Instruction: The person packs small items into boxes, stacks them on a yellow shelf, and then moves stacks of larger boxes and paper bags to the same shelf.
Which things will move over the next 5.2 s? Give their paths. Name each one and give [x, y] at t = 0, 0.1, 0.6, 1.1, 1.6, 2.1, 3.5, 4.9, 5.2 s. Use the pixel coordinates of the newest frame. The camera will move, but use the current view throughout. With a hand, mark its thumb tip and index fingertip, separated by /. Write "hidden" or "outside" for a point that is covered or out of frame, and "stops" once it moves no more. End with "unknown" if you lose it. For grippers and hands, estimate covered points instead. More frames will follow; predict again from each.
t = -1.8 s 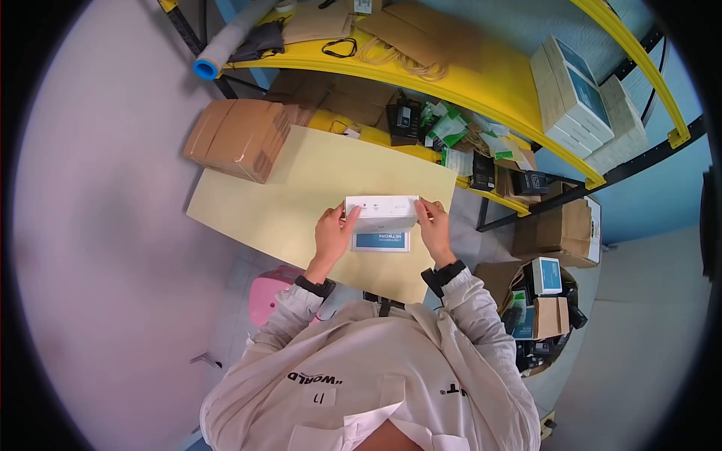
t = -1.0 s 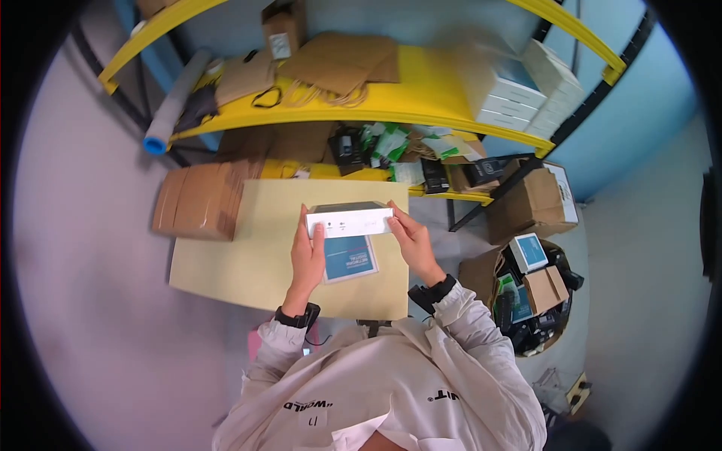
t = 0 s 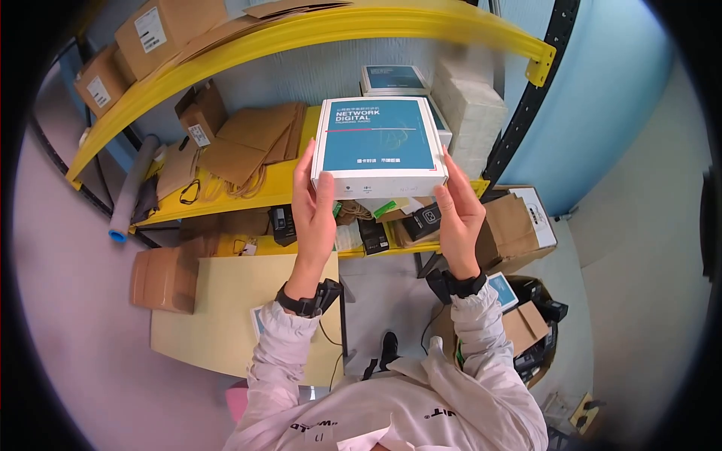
white and teal product box: [378, 144] [381, 136] [379, 101] [375, 87] [385, 76] [390, 82] [394, 67] stops
left hand: [328, 173]/[314, 143] [333, 156]/[324, 134] [344, 106]/[352, 103] [346, 88]/[354, 86] [352, 72]/[354, 81] [374, 87]/[362, 70] [347, 113]/[336, 104] [264, 348]/[253, 346] [267, 345]/[261, 339]
right hand: [437, 187]/[445, 155] [440, 176]/[448, 145] [445, 153]/[447, 128] [429, 146]/[444, 111] [402, 93]/[421, 80] [406, 95]/[417, 90] [402, 150]/[393, 134] [306, 338]/[302, 326] [303, 340]/[295, 326]

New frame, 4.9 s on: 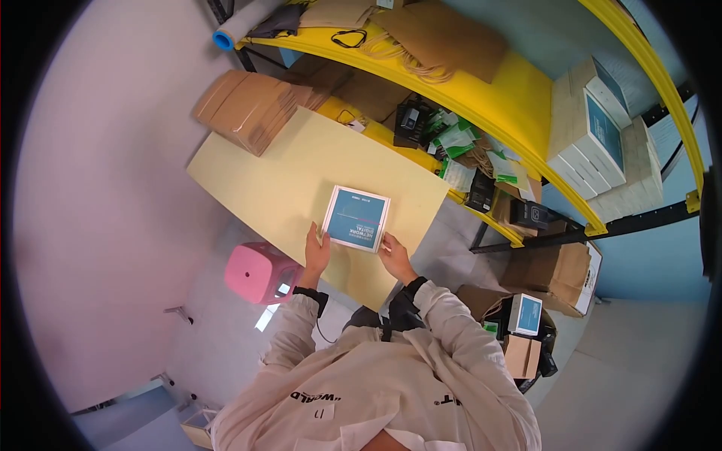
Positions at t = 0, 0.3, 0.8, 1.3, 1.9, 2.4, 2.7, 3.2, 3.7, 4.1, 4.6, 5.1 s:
white and teal product box: [357, 219] [357, 218] [376, 207] [450, 168] [587, 167] [633, 159] [630, 145] [622, 135] [619, 133] stops
left hand: [325, 232]/[312, 223] [331, 231]/[327, 222] [344, 222]/[341, 213] [399, 193]/[393, 173] [551, 184]/[544, 158] [619, 167]/[608, 146] [621, 148]/[608, 132] [613, 131]/[600, 121] [606, 142]/[597, 122] [603, 145]/[596, 122] stops
right hand: [379, 248]/[380, 233] [376, 248]/[375, 230] [397, 241]/[401, 222] [466, 233]/[491, 205] [589, 238]/[615, 221] [638, 218]/[651, 209] [642, 201]/[651, 192] [634, 185]/[647, 181] [627, 187]/[631, 187] [628, 188]/[631, 185] stops

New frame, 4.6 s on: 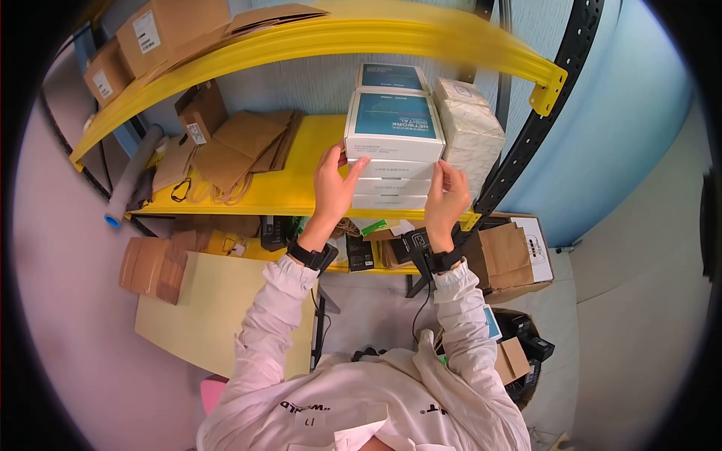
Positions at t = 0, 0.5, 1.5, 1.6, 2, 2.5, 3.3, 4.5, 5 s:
left hand: [366, 160]/[352, 143] [363, 160]/[349, 145] [294, 301]/[297, 297] [282, 312]/[286, 308] [262, 336]/[267, 337] [266, 344]/[270, 346] [217, 345]/[221, 346] [187, 328]/[192, 338] [163, 296]/[167, 306]
right hand: [438, 167]/[439, 162] [437, 168]/[437, 163] [369, 252]/[369, 247] [353, 263]/[352, 258] [323, 306]/[321, 300] [315, 309]/[314, 307] [258, 311]/[258, 310] [230, 270]/[229, 266] [205, 223]/[205, 219]

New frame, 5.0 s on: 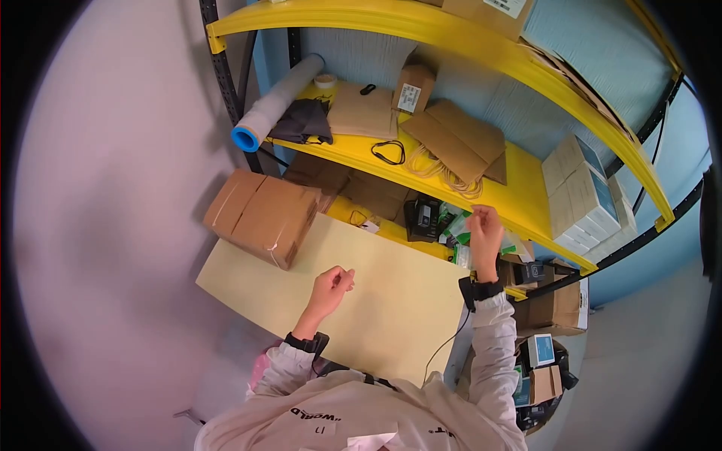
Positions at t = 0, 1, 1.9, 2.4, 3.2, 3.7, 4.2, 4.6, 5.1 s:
left hand: [354, 273]/[349, 286] [282, 248]/[274, 249] [286, 258]/[274, 259] [281, 259]/[270, 261] [284, 259]/[277, 267] [346, 274]/[339, 281] [399, 323]/[400, 322] [412, 334]/[415, 336] [414, 327]/[416, 331]
right hand: [476, 214]/[474, 210] [458, 182]/[461, 183] [413, 237]/[415, 236] [398, 263]/[400, 262] [394, 285]/[395, 284] [430, 306]/[430, 304] [473, 334]/[473, 332] [480, 333]/[479, 331] [483, 331]/[483, 330]

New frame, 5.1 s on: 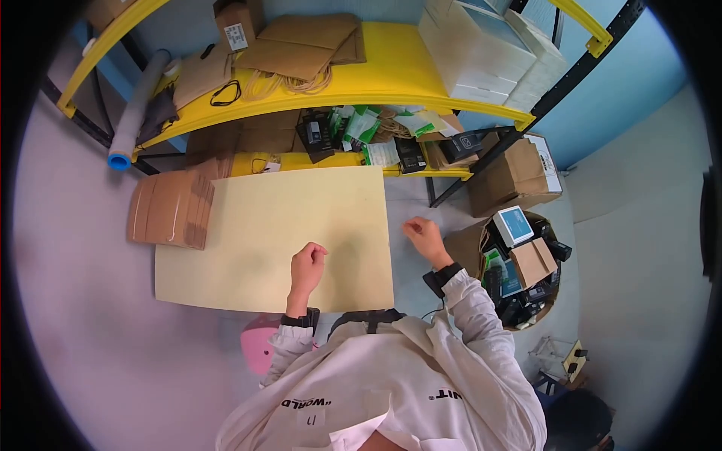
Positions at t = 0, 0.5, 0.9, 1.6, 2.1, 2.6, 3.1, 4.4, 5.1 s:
stack of brown paper bags: [302, 45] [302, 45] [302, 45] [302, 45] [302, 45] [302, 45] [302, 45] [297, 47] [332, 61]
left hand: [317, 250]/[323, 252] [318, 256]/[321, 258] [332, 249]/[336, 253] [368, 257]/[372, 259] [356, 260]/[359, 262] [340, 254]/[336, 245] [335, 117]/[305, 104] [330, 69]/[327, 63] [262, 94]/[255, 98]
right hand: [405, 227]/[407, 226] [407, 220]/[409, 220] [426, 207]/[426, 206] [430, 198]/[428, 197] [427, 203]/[425, 204] [394, 112]/[392, 107] [370, 42]/[370, 46] [331, 48]/[332, 55] [380, 64]/[376, 63]

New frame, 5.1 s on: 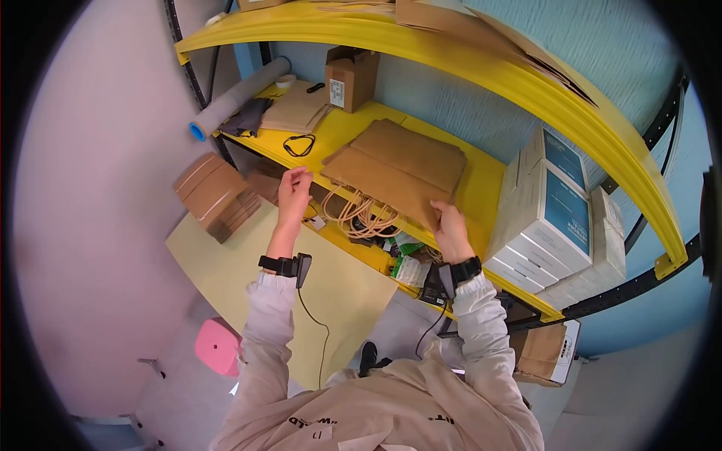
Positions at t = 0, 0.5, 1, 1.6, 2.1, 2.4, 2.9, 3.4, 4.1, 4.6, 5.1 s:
stack of brown paper bags: [397, 170] [398, 200] [404, 200] [402, 198] [396, 195] [389, 201] [373, 201] [319, 213] [249, 280] [217, 262] [195, 216]
left hand: [309, 174]/[307, 171] [335, 192]/[326, 181] [340, 197]/[334, 189] [346, 200]/[340, 190] [339, 198]/[337, 192] [330, 205]/[331, 198] [312, 210]/[312, 202] [245, 246]/[260, 235] [207, 309]/[215, 297] [180, 287]/[186, 277] [163, 231]/[171, 228]
right hand: [433, 200]/[432, 195] [437, 231]/[434, 226] [440, 229]/[444, 222] [439, 217]/[436, 218] [430, 220]/[431, 214] [424, 224]/[423, 217] [407, 226]/[407, 215] [358, 241]/[359, 229] [274, 313]/[275, 302] [236, 286]/[238, 282] [204, 237]/[207, 232]

